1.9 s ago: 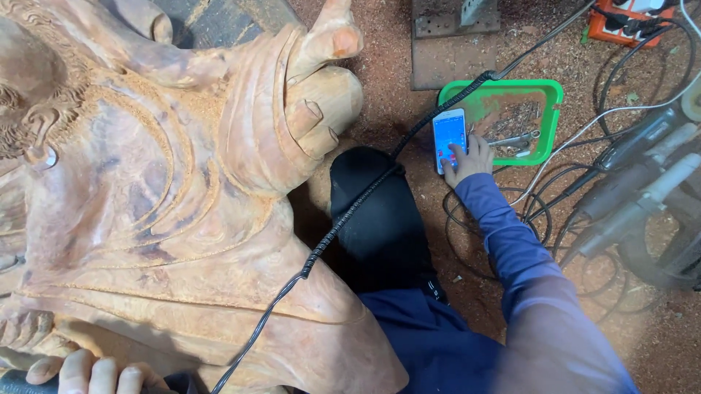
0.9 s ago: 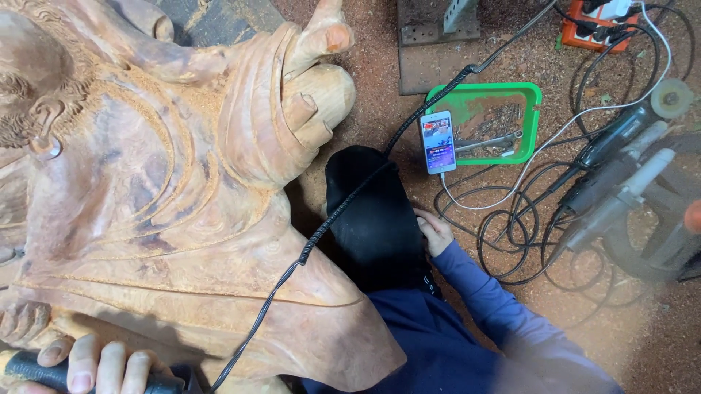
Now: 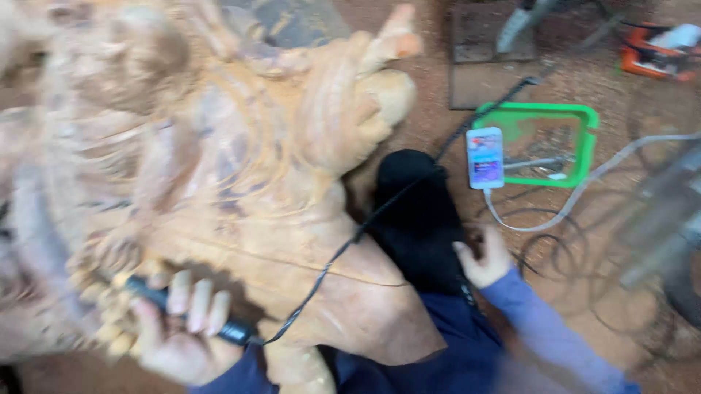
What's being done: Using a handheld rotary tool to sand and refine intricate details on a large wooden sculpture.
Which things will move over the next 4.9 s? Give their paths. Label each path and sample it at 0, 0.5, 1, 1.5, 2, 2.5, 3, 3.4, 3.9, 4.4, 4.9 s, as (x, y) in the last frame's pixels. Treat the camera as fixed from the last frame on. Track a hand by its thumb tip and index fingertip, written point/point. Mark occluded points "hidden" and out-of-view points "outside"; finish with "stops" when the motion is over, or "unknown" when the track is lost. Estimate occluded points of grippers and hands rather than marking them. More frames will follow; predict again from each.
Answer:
black handheld rotary tool: (188, 310) (225, 273) (156, 261) (147, 258) (137, 259) stops
left hand: (140, 306)/(158, 288) (161, 273)/(194, 236) (123, 277)/(131, 270) (115, 277)/(127, 247) (96, 271)/(110, 248) (116, 265)/(115, 246) (128, 266)/(124, 247) (125, 268)/(121, 250) (127, 267)/(121, 246) (133, 269)/(127, 246) (126, 272)/(125, 243)
right hand: (459, 244)/(466, 226) (286, 289)/(230, 229) (155, 276)/(94, 274) (174, 270)/(126, 278) (181, 262)/(132, 273) (178, 264)/(132, 271) (182, 262)/(126, 270) (186, 260)/(130, 268) (176, 260)/(119, 270) (179, 260)/(124, 273) (171, 270)/(123, 278)

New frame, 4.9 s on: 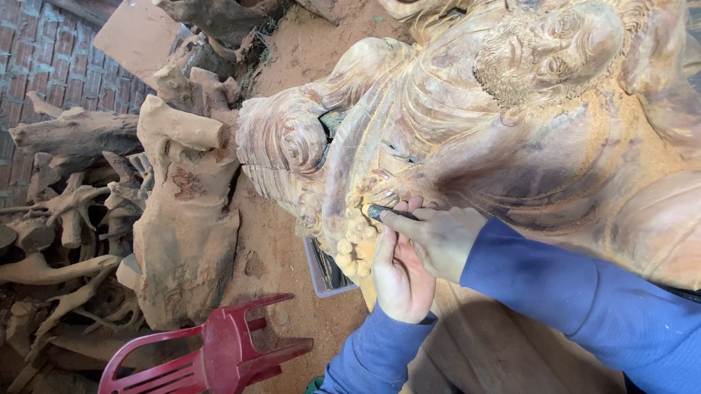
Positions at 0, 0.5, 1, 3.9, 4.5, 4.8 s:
black handheld rotary tool: (405, 218) (408, 222) (409, 222) outside outside outside
large carved wooden statue: (473, 148) (473, 148) (473, 148) (458, 177) (487, 164) (489, 159)
left hand: (391, 221)/(405, 199) (392, 225)/(409, 201) (390, 225)/(406, 202) outside outside outside
right hand: (417, 243)/(382, 220) (417, 252)/(385, 226) (421, 250)/(385, 221) outside outside outside

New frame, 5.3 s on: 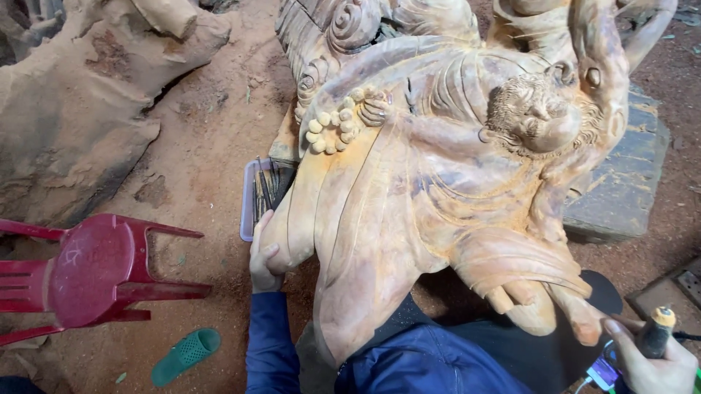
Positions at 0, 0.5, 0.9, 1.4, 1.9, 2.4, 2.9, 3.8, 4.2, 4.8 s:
black handheld rotary tool: (653, 337) (670, 328) (658, 332) (609, 242) (549, 132) (391, 136) (378, 134) (379, 135) (384, 132) (379, 128)
left hand: (275, 248)/(270, 211) (285, 262)/(274, 226) (283, 251)/(273, 216) (282, 249)/(287, 242) (415, 262)/(442, 269) (373, 118)/(379, 113) (357, 115)/(369, 113) (363, 114)/(369, 112) (369, 115)/(374, 113) (357, 110)/(369, 112)
right hand: (607, 318)/(611, 317) (629, 309)/(638, 303) (617, 317)/(624, 312) unknown

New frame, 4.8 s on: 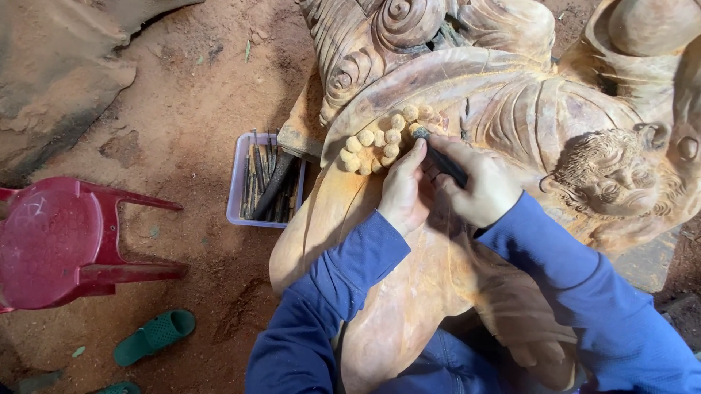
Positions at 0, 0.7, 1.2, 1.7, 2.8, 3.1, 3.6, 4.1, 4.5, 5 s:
right hand: (430, 176)/(422, 136) (432, 177)/(424, 137) (429, 175)/(420, 134) (430, 178)/(421, 136) (443, 178)/(420, 143) (445, 179)/(421, 144) (452, 181)/(428, 147) (447, 181)/(426, 147) stops

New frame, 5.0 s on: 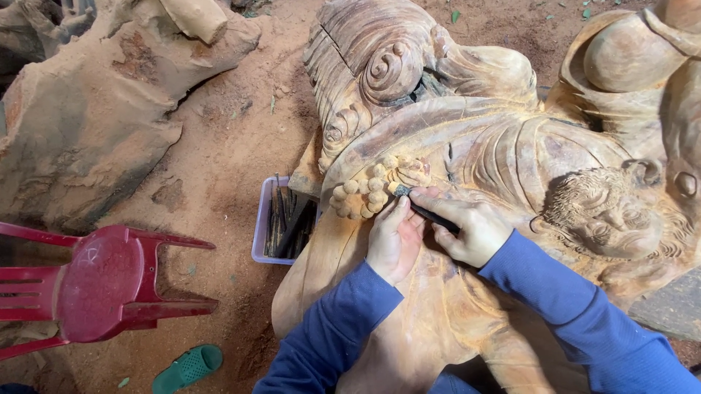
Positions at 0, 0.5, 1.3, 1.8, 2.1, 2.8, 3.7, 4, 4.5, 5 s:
black handheld rotary tool: (430, 213) (429, 212) (423, 212) (423, 213) (426, 214) (427, 216) (425, 234) (421, 233) (413, 231) (412, 232)
left hand: (407, 194)/(416, 181) (407, 194)/(418, 183) (403, 196)/(424, 188) (405, 197)/(422, 189) (409, 197)/(417, 194) (404, 195)/(411, 188) (408, 205)/(419, 197) (402, 206)/(421, 200) (397, 211)/(417, 206) (396, 209)/(420, 204)
right hand: (431, 227)/(409, 198) (432, 227)/(409, 196) (428, 226)/(402, 193) (428, 229)/(404, 196) (430, 229)/(406, 199) (433, 231)/(410, 204) (419, 251)/(406, 204) (411, 247)/(398, 203) (411, 249)/(399, 208) (410, 253)/(400, 210)

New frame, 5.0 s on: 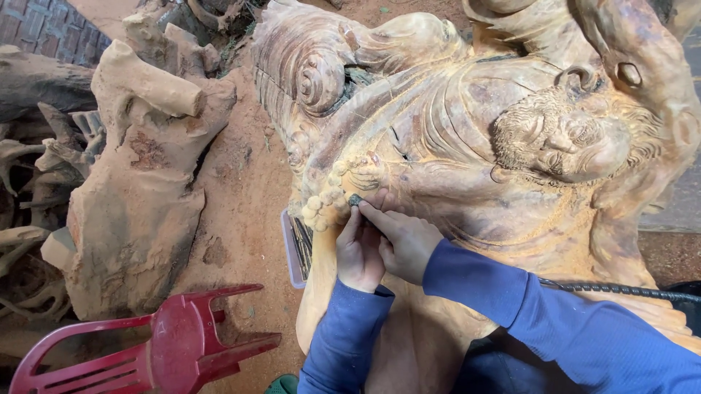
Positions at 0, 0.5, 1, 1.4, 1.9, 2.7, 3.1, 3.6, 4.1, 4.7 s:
black handheld rotary tool: (378, 222) (374, 221) (374, 222) (374, 223) (375, 224) (377, 226) (377, 227) (377, 228) (397, 209) (388, 207)
left hand: (355, 207)/(377, 194) (356, 205)/(375, 190) (357, 207)/(374, 192) (357, 207)/(374, 192) (357, 208)/(374, 193) (357, 208)/(374, 194) (357, 209)/(375, 194) (357, 211)/(373, 195) (370, 196)/(384, 191) (364, 195)/(379, 184)
right hand: (383, 242)/(362, 206) (379, 238)/(358, 200) (379, 239)/(358, 202) (379, 240)/(360, 203) (378, 240)/(358, 202) (379, 243)/(357, 202) (382, 242)/(358, 202) (380, 243)/(355, 204) (405, 228)/(371, 191) (392, 221)/(367, 190)

